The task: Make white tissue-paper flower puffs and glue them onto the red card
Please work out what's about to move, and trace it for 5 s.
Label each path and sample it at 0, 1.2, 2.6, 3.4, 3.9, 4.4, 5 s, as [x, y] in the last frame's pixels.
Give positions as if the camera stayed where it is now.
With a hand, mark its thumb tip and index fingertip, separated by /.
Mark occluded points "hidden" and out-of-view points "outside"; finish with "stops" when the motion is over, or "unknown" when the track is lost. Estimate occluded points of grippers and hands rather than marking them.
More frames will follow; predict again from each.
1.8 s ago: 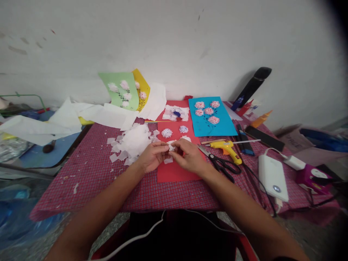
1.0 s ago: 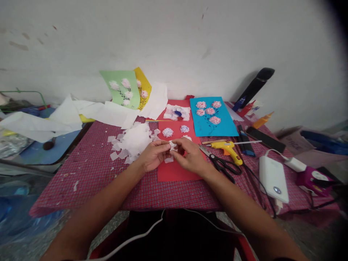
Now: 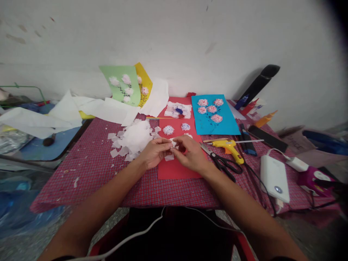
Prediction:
small white tissue-paper puff: [173, 144] [173, 143] [173, 144] [173, 146] [173, 147] [173, 147] [167, 140]
left hand: [173, 145]/[171, 144] [173, 146]/[172, 146] [172, 145]/[170, 144] [173, 146]/[171, 145] [174, 148]/[172, 147] [174, 147]/[172, 146] [168, 139]/[164, 138]
right hand: [173, 149]/[173, 144] [175, 148]/[176, 150] [175, 152]/[174, 140] [176, 148]/[176, 146] [177, 149]/[179, 151] [174, 150]/[177, 149] [185, 133]/[187, 138]

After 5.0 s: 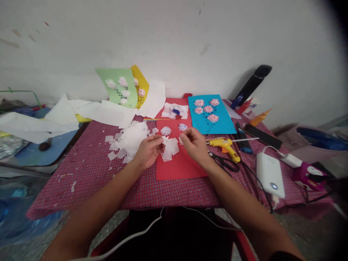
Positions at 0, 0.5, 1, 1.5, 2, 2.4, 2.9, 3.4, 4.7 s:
small white tissue-paper puff: [164, 141] [165, 141] [165, 141] [165, 141] [165, 141] [156, 134] [147, 128] [147, 128] [143, 126]
small bunch of white tissue squares: [170, 149] [170, 149] [170, 149] [170, 149] [170, 149] [170, 149] [167, 152] [153, 156] [140, 168]
left hand: [165, 140]/[161, 139] [165, 141]/[162, 139] [164, 140]/[161, 139] [165, 141]/[162, 139] [164, 141]/[161, 139] [157, 134]/[154, 134] [146, 128]/[143, 128] [146, 128]/[143, 127] [143, 126]/[139, 126]
right hand: [182, 134]/[184, 138] [203, 142]/[205, 141] [197, 143]/[201, 140] [199, 141]/[200, 138] [201, 136]/[199, 137] [183, 136]/[181, 135] [165, 153]/[169, 142] [155, 155]/[157, 152] [143, 157]/[144, 155]

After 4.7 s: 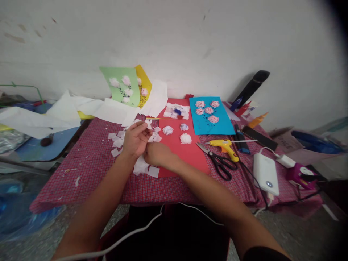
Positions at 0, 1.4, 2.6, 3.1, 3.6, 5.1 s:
small white tissue-paper puff: [148, 124] [153, 127] [158, 131] [161, 133] [161, 134] [163, 135]
wooden pencil: hidden hidden hidden [198, 136] [196, 125] [187, 139]
small bunch of white tissue squares: [143, 165] [150, 162] stops
left hand: [148, 124]/[144, 124] [152, 127]/[149, 126] [158, 131]/[155, 130] [161, 133]/[157, 132] [162, 134]/[159, 133] [163, 135]/[160, 134]

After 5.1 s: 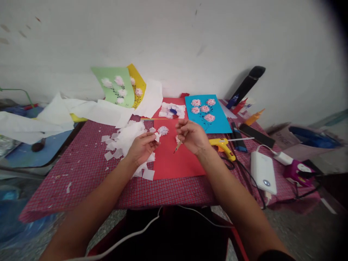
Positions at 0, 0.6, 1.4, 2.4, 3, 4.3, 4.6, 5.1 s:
small white tissue-paper puff: [157, 136] [158, 138] [153, 133] [153, 133] [145, 127] [145, 124] [143, 122] [154, 130]
wooden pencil: [181, 141] [184, 143] [186, 127] [187, 128] [186, 132] [193, 126] stops
left hand: [157, 137]/[154, 136] [158, 137]/[155, 136] [152, 134]/[149, 133] [153, 134]/[150, 133] [144, 128]/[141, 128] [145, 124]/[142, 125] [143, 123]/[139, 124] [153, 129]/[150, 129]
right hand: [181, 130]/[181, 125] [189, 120]/[183, 133] [193, 119]/[189, 123] [187, 127]/[186, 128] [181, 133]/[178, 128] [193, 125]/[190, 123] [192, 126]/[188, 123] [189, 127]/[186, 125]

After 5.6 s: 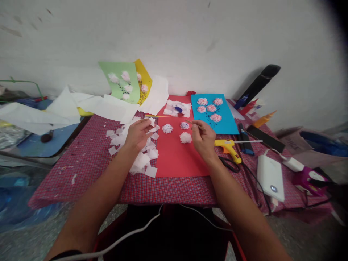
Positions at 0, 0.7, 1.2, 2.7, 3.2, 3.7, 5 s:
wooden pencil: [195, 124] [194, 126] [194, 125] hidden [195, 126] [205, 123] [185, 133]

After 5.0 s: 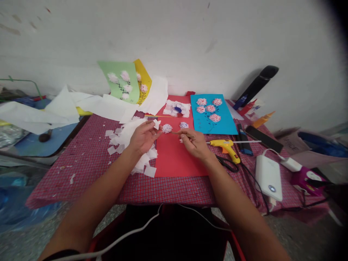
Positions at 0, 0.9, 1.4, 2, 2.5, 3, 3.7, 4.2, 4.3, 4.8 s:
small white tissue-paper puff: [157, 124] [158, 125] [158, 125] [160, 127] [161, 129] [164, 133] [167, 129] stops
wooden pencil: [184, 133] [188, 139] [188, 133] [188, 128] [191, 126] [181, 132] [184, 130] stops
left hand: [155, 124]/[152, 124] [155, 124]/[153, 124] [156, 125]/[153, 125] [158, 126]/[155, 126] [160, 129]/[158, 127] [164, 130]/[162, 128] stops
right hand: [183, 135]/[177, 134] [188, 137]/[185, 141] [191, 130]/[188, 132] [188, 128]/[185, 129] [197, 127]/[193, 126] [187, 132]/[182, 131] [189, 128]/[185, 128] stops

